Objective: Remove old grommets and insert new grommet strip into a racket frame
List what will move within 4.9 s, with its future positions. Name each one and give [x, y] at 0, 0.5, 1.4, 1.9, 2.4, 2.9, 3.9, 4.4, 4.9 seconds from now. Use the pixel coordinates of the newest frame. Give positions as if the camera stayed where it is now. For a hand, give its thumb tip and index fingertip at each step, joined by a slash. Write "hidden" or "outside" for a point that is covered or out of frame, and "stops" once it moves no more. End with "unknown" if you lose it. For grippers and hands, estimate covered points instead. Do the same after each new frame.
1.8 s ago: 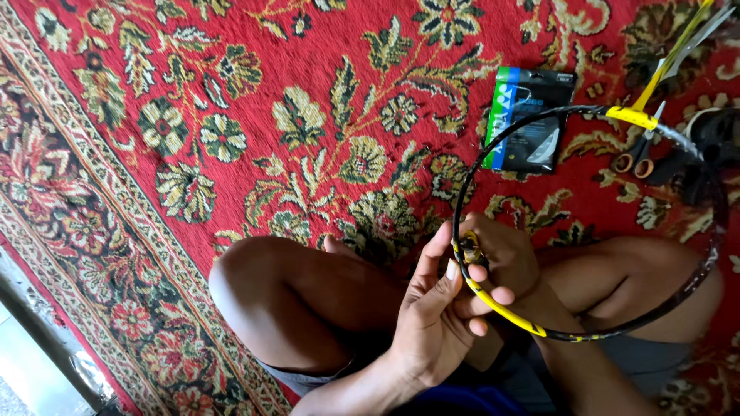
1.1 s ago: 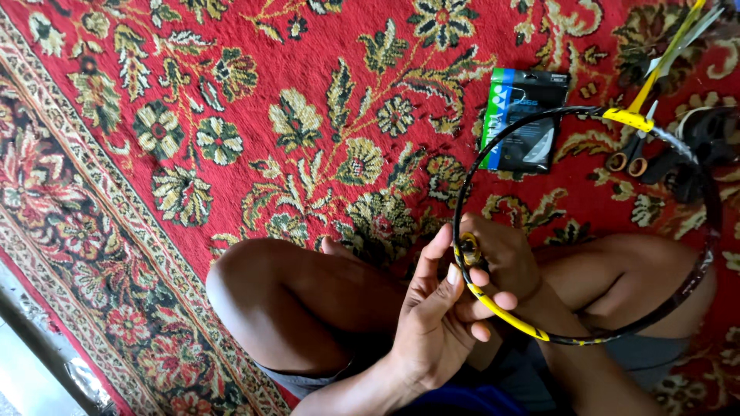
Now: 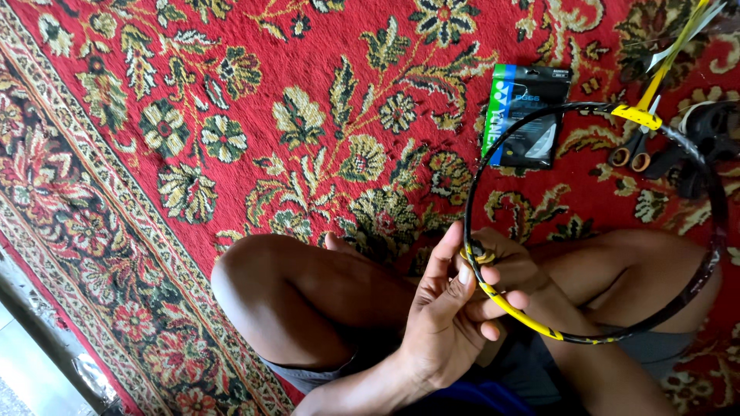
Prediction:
black and yellow badminton racket frame: [637, 116] [633, 112] [615, 102] [576, 79] [614, 63] [627, 63] [501, 140] [546, 161] [548, 165]
yellow and black handled cutting pliers: [482, 253] [473, 243] [483, 200] [567, 217] [684, 238] [690, 242] [516, 189] [493, 227] [491, 236]
left hand: [467, 276]/[461, 230] [459, 269]/[455, 224] [422, 234]/[423, 191] [374, 220]/[388, 207] [386, 226]/[408, 203] [378, 229]/[397, 193] [425, 223]/[435, 256] [454, 237]/[459, 283] [455, 242]/[464, 292]
right hand: [481, 276]/[471, 280] [460, 243]/[462, 247] [483, 237]/[459, 210] [601, 185]/[565, 172] [631, 216]/[661, 185] [639, 216]/[674, 190] [496, 207]/[496, 207] [478, 231]/[498, 217] [476, 245]/[495, 233]

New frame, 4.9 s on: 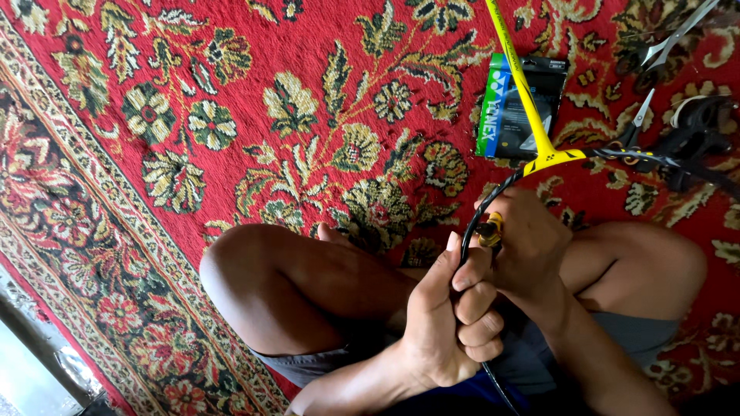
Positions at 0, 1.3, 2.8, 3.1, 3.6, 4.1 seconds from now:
black and yellow badminton racket frame: [549, 158] [548, 155] [543, 162] [541, 165] [503, 105] [452, 106]
yellow and black handled cutting pliers: [489, 230] [490, 226] [482, 226] [498, 216] [561, 172] [503, 225]
left hand: [453, 235]/[461, 286] [453, 228]/[455, 277] [448, 228]/[449, 278] [446, 225]/[448, 274] [410, 220]/[437, 193] [445, 222]/[442, 187]
right hand: [474, 238]/[493, 227] [477, 223]/[501, 239] [460, 240]/[460, 242] [476, 235]/[475, 235] [540, 187]/[536, 173] [488, 241]/[492, 204]

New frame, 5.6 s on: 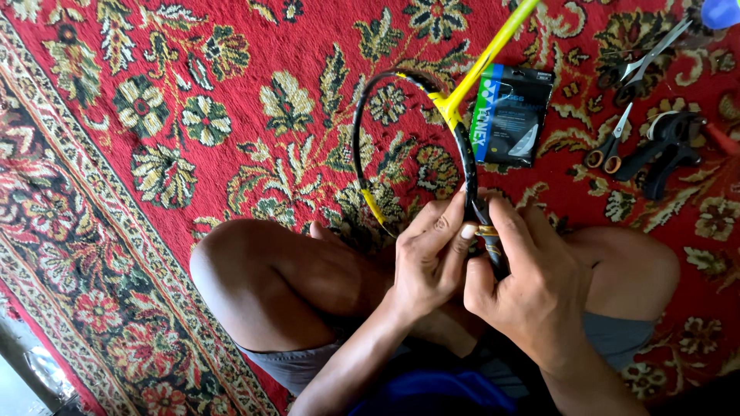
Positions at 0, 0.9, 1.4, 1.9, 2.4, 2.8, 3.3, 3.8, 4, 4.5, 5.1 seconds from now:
black and yellow badminton racket frame: [446, 109] [455, 103] [449, 102] [451, 95] [465, 104] [432, 91] [454, 76] [491, 56] [468, 50] [445, 83] [438, 91]
yellow and black handled cutting pliers: [489, 232] [498, 223] [491, 225] [513, 222] [438, 215] [529, 185] [504, 199] [512, 187] [517, 186] [528, 175] [547, 166]
left hand: [470, 228]/[467, 189] [474, 226]/[468, 183] [473, 224]/[468, 183] [460, 215]/[459, 176] [467, 240]/[467, 236] [451, 211]/[446, 172] [448, 201]/[451, 165] [453, 173]/[459, 143] [462, 186]/[470, 148] [468, 154]/[453, 131] [491, 115]/[459, 65]
right hand: [490, 253]/[491, 192] [490, 225]/[490, 189] [491, 233]/[486, 187] [521, 237]/[497, 182] [464, 234]/[408, 178] [531, 211]/[511, 148] [513, 221]/[499, 166] [517, 209]/[510, 151] [498, 192]/[506, 158] [493, 188]/[498, 149] [527, 165]/[533, 125]

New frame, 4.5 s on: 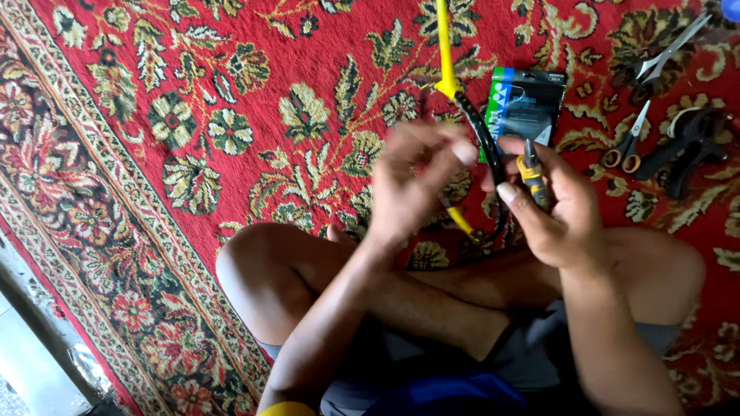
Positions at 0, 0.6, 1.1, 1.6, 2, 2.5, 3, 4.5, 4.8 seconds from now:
black and yellow badminton racket frame: [449, 88] [442, 95] [453, 95] [459, 96] [453, 97] [448, 94] [454, 97] stops
yellow and black handled cutting pliers: [532, 173] [550, 164] [529, 169] [526, 172] [524, 172] stops
left hand: [472, 154]/[457, 133] [493, 116]/[461, 71] [503, 115]/[466, 85] [511, 116]/[472, 87] [504, 117]/[466, 87] [496, 114]/[463, 84] [505, 117]/[466, 90] stops
right hand: [498, 186]/[502, 148] [530, 163]/[536, 125] [547, 188]/[526, 141] [547, 191]/[523, 141] [539, 183]/[522, 140] [538, 186]/[515, 135] [537, 192]/[523, 144] [537, 198]/[521, 145] [530, 183]/[513, 141]

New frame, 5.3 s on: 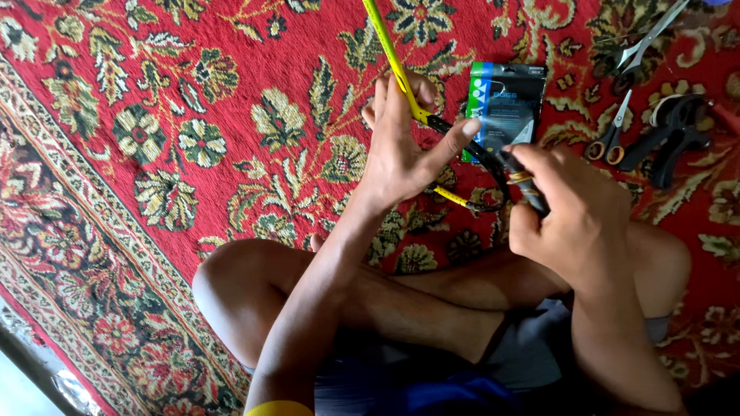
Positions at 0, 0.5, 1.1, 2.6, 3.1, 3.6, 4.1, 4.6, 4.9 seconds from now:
black and yellow badminton racket frame: [420, 113] [422, 115] [422, 112] outside [491, 229] [468, 219] [436, 212] [429, 205] [431, 202]
yellow and black handled cutting pliers: [520, 177] [506, 181] [506, 176] [625, 140] [666, 106] [634, 112] [615, 132] [577, 138] [580, 138]
left hand: [470, 126]/[433, 101] [477, 127]/[437, 100] [476, 126]/[437, 98] [384, 112]/[403, 77] [384, 132]/[410, 78] [351, 123]/[370, 50] [331, 95]/[352, 44] [316, 91]/[342, 48] [321, 95]/[351, 51]
right hand: [536, 201]/[515, 147] [530, 200]/[500, 150] [519, 185]/[498, 144] [592, 138]/[620, 112] [626, 105]/[663, 66] [596, 113]/[638, 55] [567, 146]/[620, 62] [557, 147]/[553, 92] [562, 146]/[550, 105]

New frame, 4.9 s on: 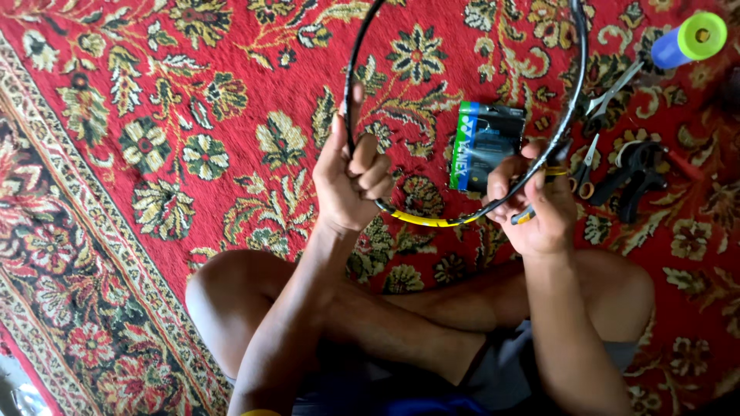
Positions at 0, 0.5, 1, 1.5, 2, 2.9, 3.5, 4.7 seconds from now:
black and yellow badminton racket frame: [423, 221] [427, 223] [423, 226] [421, 226] [479, 53] [523, 55] [516, 39] [562, 15]
yellow and black handled cutting pliers: [552, 172] [555, 168] [555, 175] [557, 181] [530, 168] [545, 143] [529, 154] [491, 172]
left hand: [332, 121]/[361, 87] [346, 121]/[371, 80] [333, 120]/[377, 153] [333, 118]/[365, 71] [417, 164]/[434, 168] [474, 213]/[477, 206] [409, 179]/[425, 144] [346, 152]/[371, 130]
right hand: [537, 179]/[527, 144] [533, 173]/[529, 139] [536, 182]/[534, 139] [535, 191]/[537, 153] [505, 183]/[506, 146] [520, 148]/[524, 123] [519, 164]/[514, 139] [477, 179]/[480, 160]

